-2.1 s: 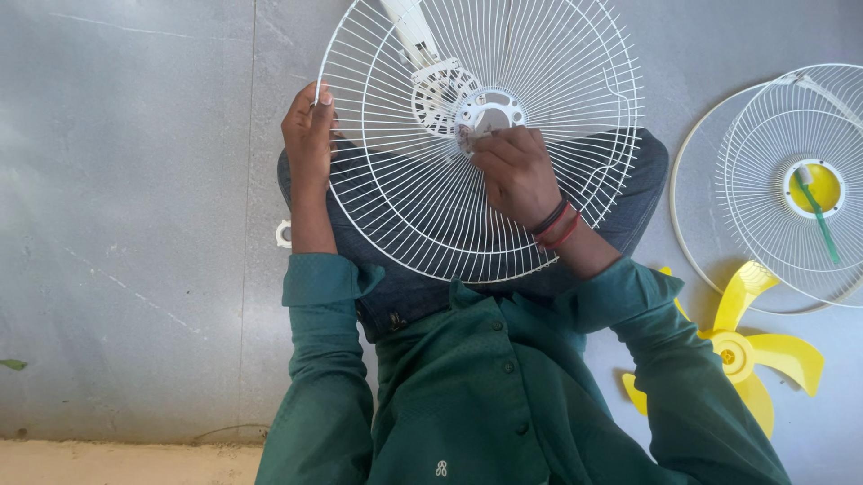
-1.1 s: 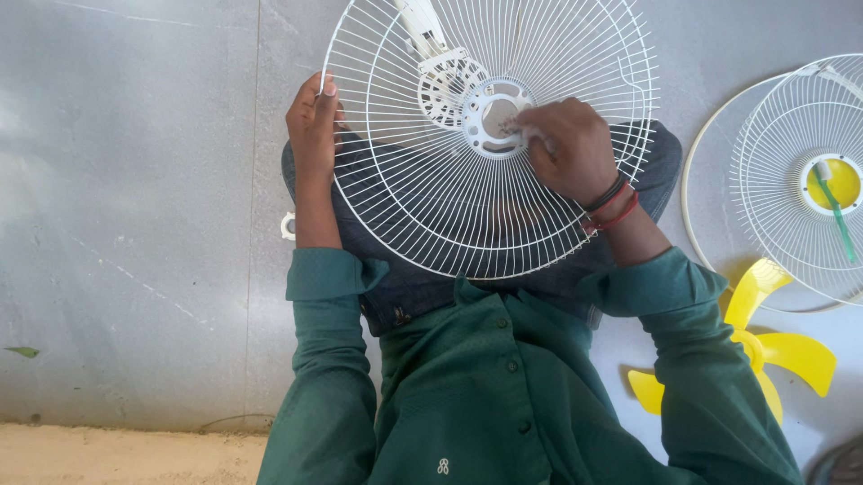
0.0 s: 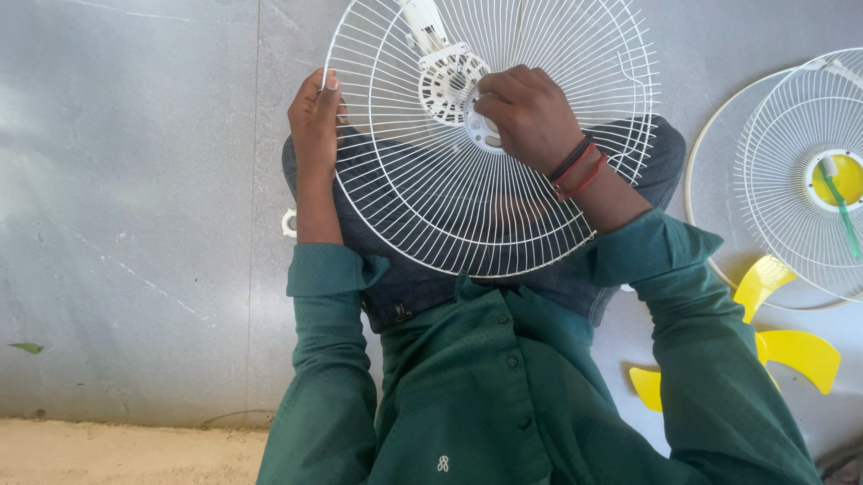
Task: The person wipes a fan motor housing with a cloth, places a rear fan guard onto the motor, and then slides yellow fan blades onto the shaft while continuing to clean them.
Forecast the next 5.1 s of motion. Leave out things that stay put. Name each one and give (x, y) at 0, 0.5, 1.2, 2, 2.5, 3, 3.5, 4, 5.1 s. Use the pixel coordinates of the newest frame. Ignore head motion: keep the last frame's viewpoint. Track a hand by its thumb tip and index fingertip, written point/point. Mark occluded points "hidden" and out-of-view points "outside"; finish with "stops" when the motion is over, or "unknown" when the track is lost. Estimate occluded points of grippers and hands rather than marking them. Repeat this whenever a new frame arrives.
white wire rear fan guard: (499, 115) (502, 114) (503, 116) (505, 108) (577, 50) outside (468, 65) (460, 78) (469, 40)
small pinkish cleaning cloth: (480, 100) (516, 99) (481, 99) (668, 122) (794, 69) (718, 94) (649, 118) (595, 164) hidden
left hand: (336, 78)/(340, 68) (339, 80)/(342, 69) (336, 84)/(338, 68) (337, 72)/(345, 61) (377, 12)/outside outside (315, 63)/outside (317, 66)/(316, 11) (323, 56)/(312, 9)
right hand: (487, 113)/(482, 110) (531, 111)/(519, 112) (505, 93)/(492, 93) (682, 91)/(668, 90) (827, 12)/(797, 19) (764, 138)/(844, 96) (586, 177)/(625, 150) (581, 183)/(574, 155) (468, 34)/(485, 29)

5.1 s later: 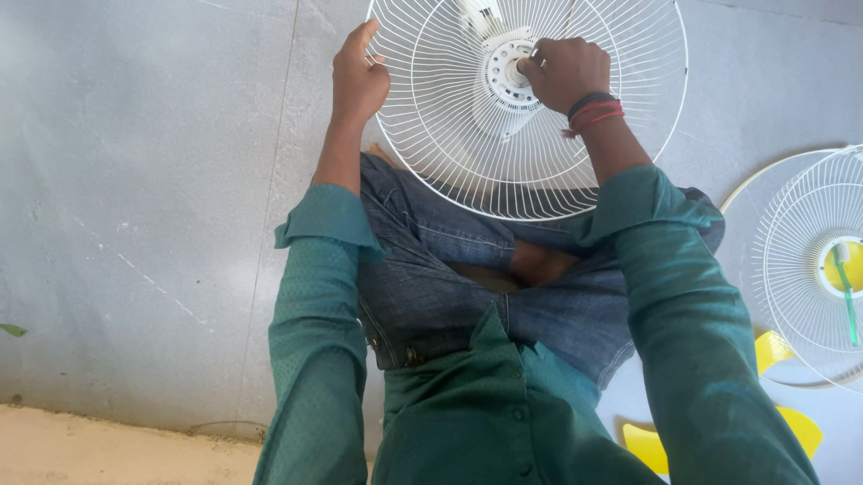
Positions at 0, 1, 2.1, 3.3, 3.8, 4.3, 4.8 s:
small pinkish cleaning cloth: hidden (594, 307) (587, 338) (533, 258) stops
white plastic lock nut: (324, 233) (324, 233) (424, 171) (541, 50) (529, 64) stops
left hand: (374, 65)/(372, 19) (317, 248)/(289, 212) (422, 177)/(426, 155) (528, 101)/(515, 46) (517, 88)/(509, 53) (506, 75)/(514, 44) (522, 80)/(518, 44)
right hand: (522, 65)/(538, 63) (611, 311)/(584, 300) (574, 347)/(568, 296) (556, 45)/(554, 37) (544, 57)/(545, 49) (538, 76)/(552, 76) (551, 77)/(557, 66)

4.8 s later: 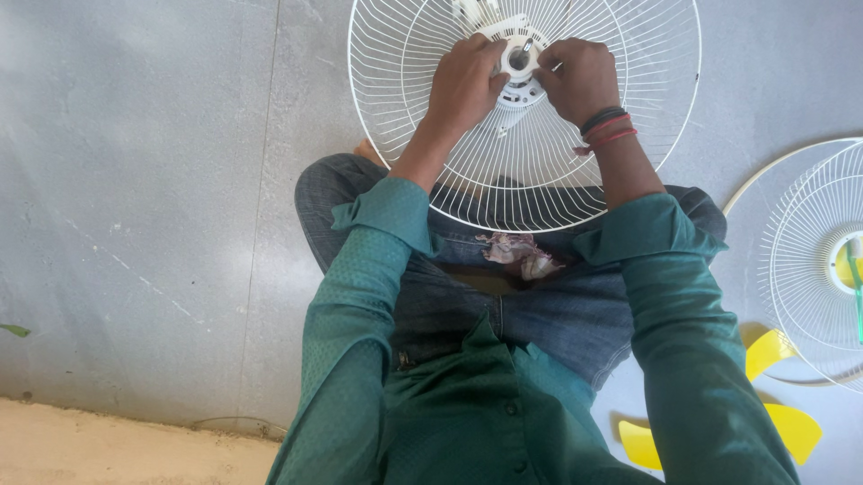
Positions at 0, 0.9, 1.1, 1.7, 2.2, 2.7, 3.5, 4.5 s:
left hand: (508, 78)/(504, 42) (498, 60)/(498, 51) (494, 68)/(492, 64) (503, 84)/(493, 86) (495, 94)/(484, 67) (477, 98)/(478, 62) (481, 96)/(477, 64) (493, 72)/(486, 57)
right hand: (537, 75)/(543, 65) (523, 89)/(535, 86) (526, 87)/(535, 86) (539, 72)/(544, 64) (539, 99)/(548, 53) (524, 113)/(539, 57) (526, 136)/(543, 149) (508, 143)/(505, 106)

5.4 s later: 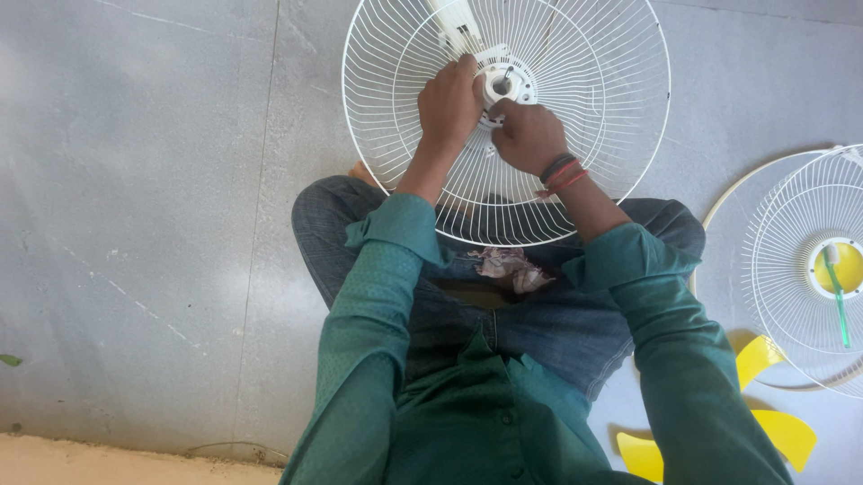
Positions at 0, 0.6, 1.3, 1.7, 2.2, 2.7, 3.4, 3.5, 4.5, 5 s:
left hand: (482, 78)/(470, 72) (486, 98)/(480, 79) (493, 113)/(483, 82) (477, 86)/(472, 74) (477, 104)/(484, 82) (473, 107)/(482, 79) (490, 198)/(474, 93) stops
right hand: (500, 131)/(496, 112) (515, 127)/(524, 98) (521, 119)/(527, 91) (515, 130)/(513, 114) (517, 120)/(505, 75) (512, 122)/(509, 75) (499, 115)/(529, 108) (507, 120)/(517, 78) (508, 124)/(519, 80) (525, 121)/(509, 76)

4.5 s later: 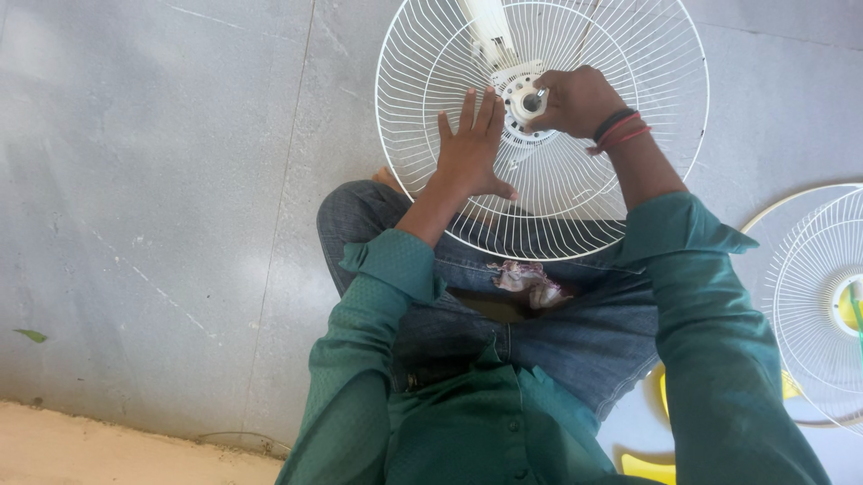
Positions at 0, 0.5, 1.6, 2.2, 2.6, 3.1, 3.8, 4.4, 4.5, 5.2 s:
right hand: (525, 131)/(539, 88) (542, 128)/(528, 84) (509, 119)/(548, 109) (517, 127)/(541, 98) (536, 130)/(527, 85) (525, 128)/(539, 88) (514, 122)/(537, 87) (509, 112)/(537, 116) (527, 117)/(546, 95) (537, 130)/(547, 89)

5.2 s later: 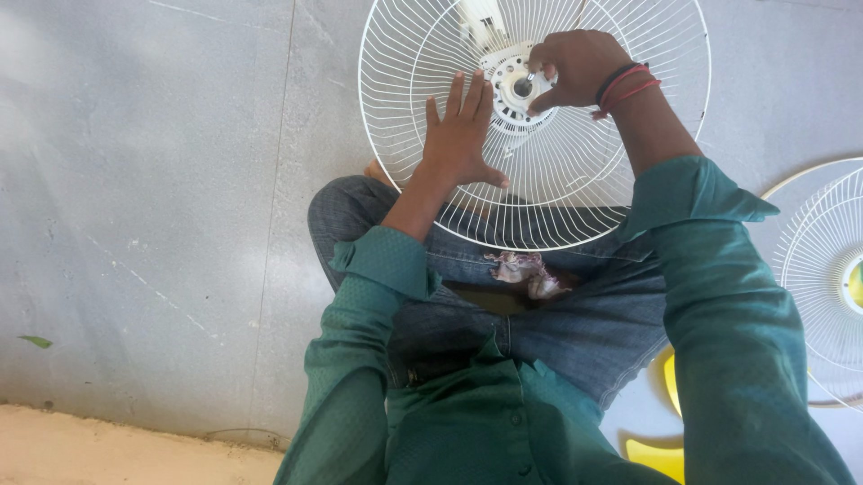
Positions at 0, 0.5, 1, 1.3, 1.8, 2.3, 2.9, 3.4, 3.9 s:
left hand: (499, 192)/(485, 83) (496, 192)/(483, 84) (497, 193)/(483, 85) (495, 194)/(482, 86) (493, 187)/(478, 84) (502, 178)/(476, 85) (404, 87)/(344, 28) (381, 90)/(354, 60) (382, 94)/(351, 65)
right hand: (532, 116)/(541, 73) (522, 102)/(542, 79) (534, 116)/(524, 70) (521, 122)/(537, 81) (493, 111)/(534, 91) (491, 98)/(529, 87) (521, 110)/(519, 60) (498, 106)/(520, 64) (492, 106)/(509, 66)

